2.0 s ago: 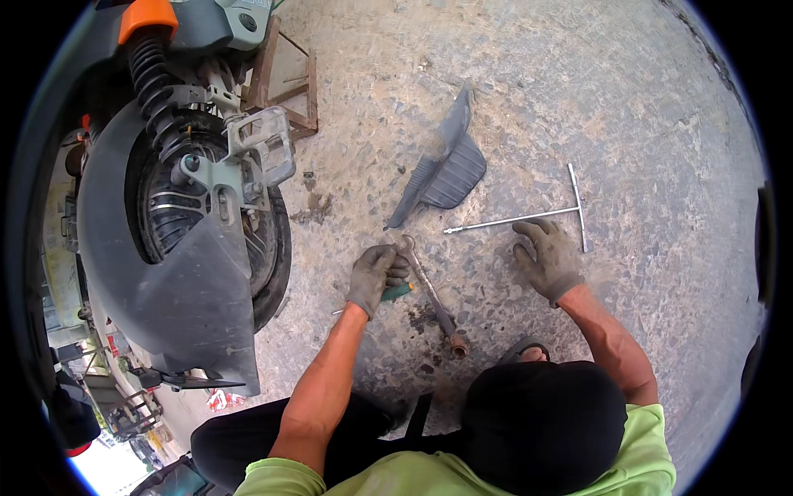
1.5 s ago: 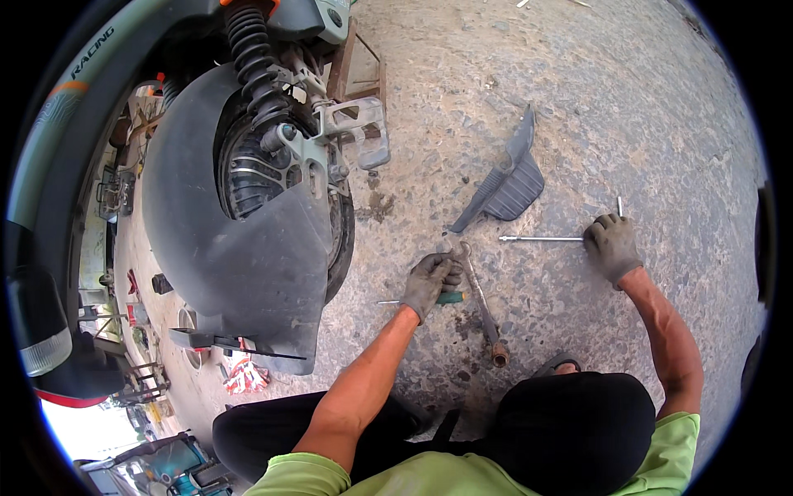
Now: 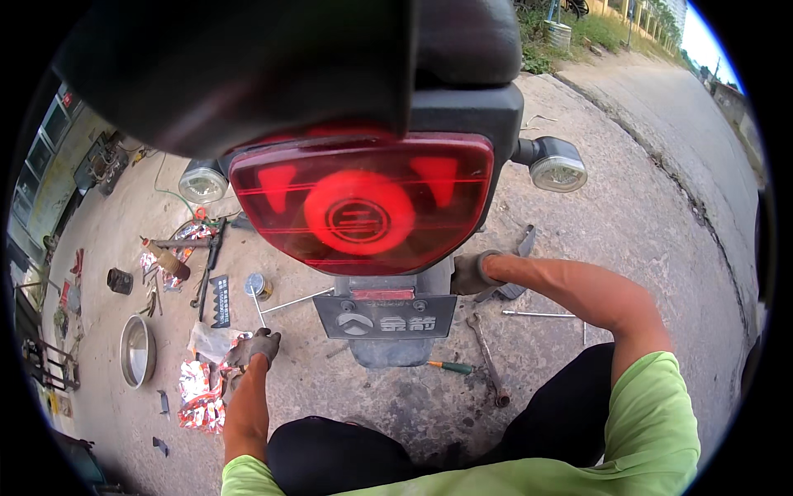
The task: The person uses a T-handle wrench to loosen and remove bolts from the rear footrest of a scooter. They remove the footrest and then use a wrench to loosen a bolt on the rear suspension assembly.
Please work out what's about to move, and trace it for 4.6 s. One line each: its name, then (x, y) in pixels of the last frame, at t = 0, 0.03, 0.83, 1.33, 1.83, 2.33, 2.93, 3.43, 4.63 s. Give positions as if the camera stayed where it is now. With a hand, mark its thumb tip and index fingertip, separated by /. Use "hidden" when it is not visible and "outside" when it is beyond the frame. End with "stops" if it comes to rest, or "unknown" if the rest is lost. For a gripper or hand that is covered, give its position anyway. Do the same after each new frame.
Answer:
silver T-handle socket wrench: (291, 304) (291, 304) (300, 303) (294, 338) (414, 380) (456, 333) (506, 276) (504, 233) (491, 212)
left hand: (278, 335)/(268, 335) (274, 333)/(262, 331) (277, 314)/(279, 314) (293, 351)/(298, 336) (391, 381)/(400, 370) (456, 365)/(459, 344) (502, 330)/(492, 312) (504, 296)/(500, 289) (430, 338)/(424, 319)
right hand: (445, 296)/(442, 289) (440, 299)/(433, 289) (465, 325)/(466, 321) (474, 337)/(466, 338) (446, 375)/(421, 377) (459, 357)/(460, 337) (539, 254)/(530, 268) (546, 227)/(532, 235) (532, 201)/(532, 213)

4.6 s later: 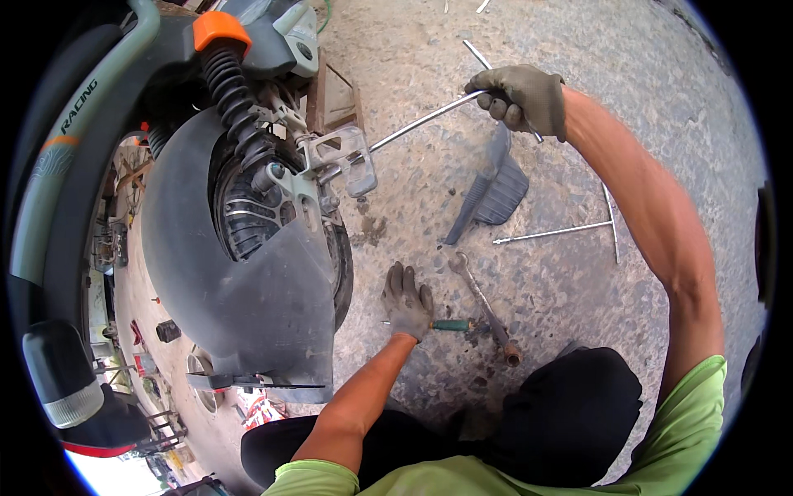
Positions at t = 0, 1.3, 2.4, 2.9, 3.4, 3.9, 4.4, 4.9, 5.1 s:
silver T-handle socket wrench: (419, 122) (400, 142) (421, 109) (426, 130) (437, 138) (436, 129) stops
left hand: (425, 287)/(410, 268) (476, 58)/(452, 64) (534, 169)/(528, 183) (405, 169)/(426, 168) (377, 148)/(391, 132) (383, 142)/(398, 126) (404, 131)/(420, 119) unknown
right hand: (475, 80)/(482, 98) (472, 96)/(481, 107) (467, 49)/(463, 55) (482, 88)/(515, 112) (491, 111)/(501, 129) (527, 97)/(520, 106) (520, 99)/(509, 91) (518, 105)/(513, 94) (515, 105)/(507, 125)

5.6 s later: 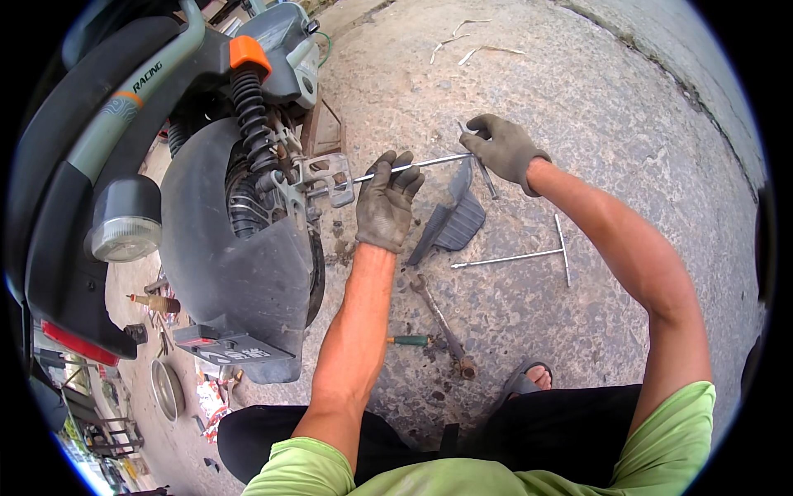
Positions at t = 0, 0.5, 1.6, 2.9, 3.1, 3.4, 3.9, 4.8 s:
silver T-handle socket wrench: (413, 166) (412, 160) (410, 157) (412, 157) (411, 162) (410, 160) (415, 159) (447, 197)
left hand: (380, 165)/(390, 156) (375, 162)/(387, 151) (372, 161)/(383, 150) (372, 165)/(381, 153) (372, 167)/(380, 155) (372, 167)/(378, 155) (374, 167)/(380, 153) (417, 198)/(424, 188)
right hand: (469, 138)/(475, 129) (486, 147)/(478, 134) (473, 138)/(472, 116) (478, 143)/(469, 135) (481, 132)/(474, 133) (476, 145)/(465, 134) (498, 137)/(483, 130) (510, 186)/(501, 184)

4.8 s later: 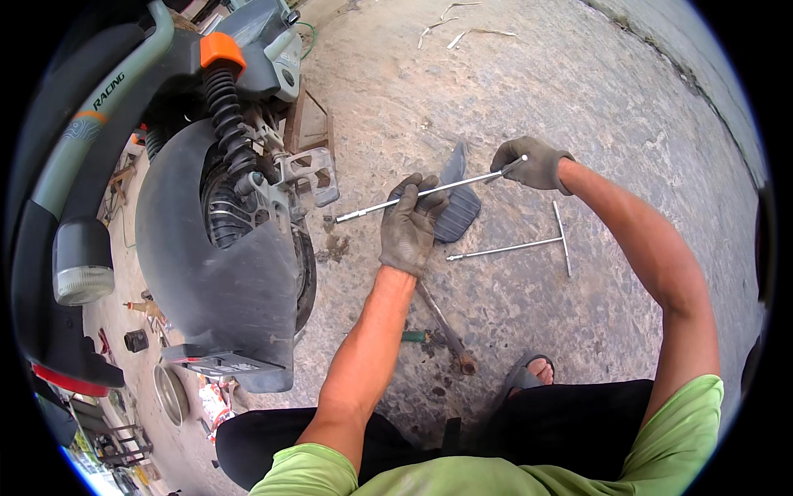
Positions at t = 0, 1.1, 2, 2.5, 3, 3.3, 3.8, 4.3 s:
silver T-handle socket wrench: (517, 247) (512, 241) (470, 147) (415, 159) (403, 158) (398, 166) (390, 155) (400, 162)
silver T-handle socket wrench: (440, 188) (484, 299) stops
left hand: (409, 189)/(416, 179) (478, 283)/(487, 296) (424, 207)/(437, 170) (329, 188)/(351, 167) (325, 186)/(351, 172) (329, 185)/(356, 183) (334, 181)/(364, 169) (337, 174)/(367, 163)
right hand: (507, 173)/(498, 172) (551, 203)/(559, 200) (535, 78)/(526, 90) (474, 93)/(470, 108) (457, 92)/(455, 107) (452, 107)/(450, 125) (435, 95)/(448, 98) (470, 147)/(459, 137)

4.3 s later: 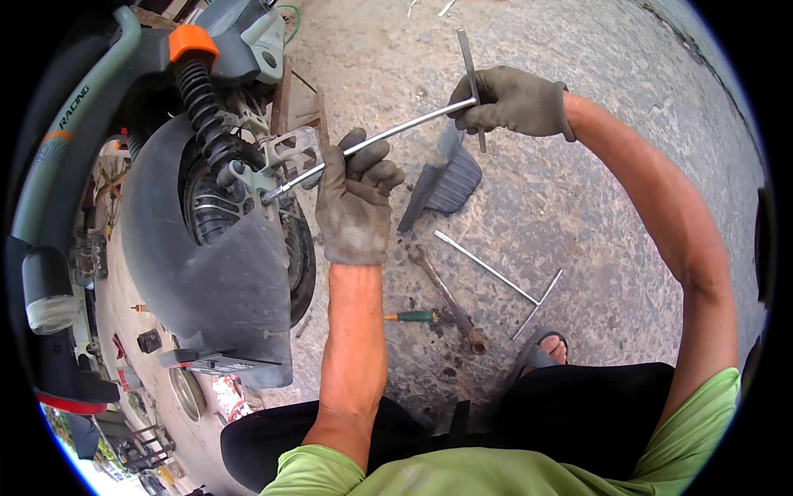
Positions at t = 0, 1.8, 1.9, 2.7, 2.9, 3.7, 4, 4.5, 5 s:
left hand: (325, 151)/(357, 136) (330, 144)/(359, 130) (331, 143)/(359, 130) (336, 144)/(368, 131) (341, 141)/(374, 128) (339, 138)/(373, 124) (335, 142)/(372, 127) (335, 140)/(375, 125) (341, 143)/(381, 128)
right hand: (469, 113)/(457, 103) (462, 98)/(455, 96) (463, 99)/(456, 96) (471, 116)/(463, 103) (470, 102)/(467, 91) (466, 107)/(459, 92) (472, 125)/(460, 119) (475, 91)/(477, 122) (465, 119)/(449, 94)

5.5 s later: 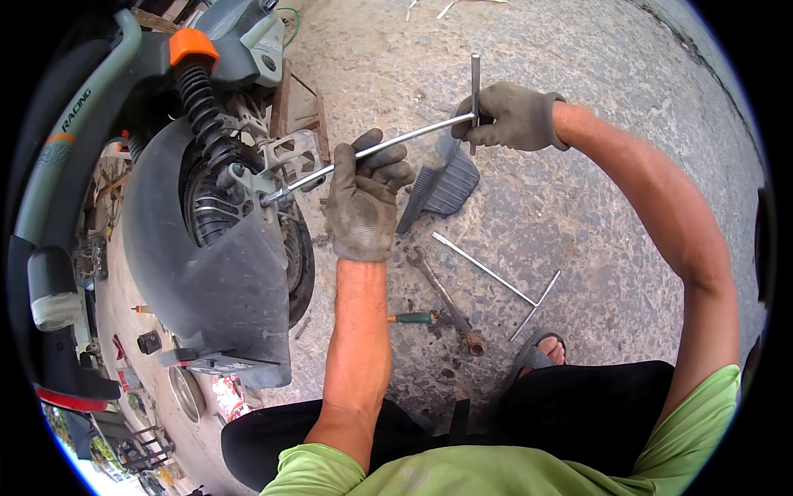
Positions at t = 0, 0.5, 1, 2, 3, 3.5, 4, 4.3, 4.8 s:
left hand: (337, 151)/(377, 137) (351, 143)/(392, 129) (348, 141)/(388, 126) (343, 141)/(386, 124) (353, 145)/(388, 132) (361, 141)/(397, 127) (355, 137)/(392, 123) stops
right hand: (472, 134)/(464, 128) (470, 103)/(476, 127) (461, 118)/(451, 95) (468, 92)/(459, 125) (470, 93)/(490, 160) (468, 114)/(457, 101) (481, 106)/(474, 91) (476, 94)/(474, 137) (477, 105)/(468, 88)

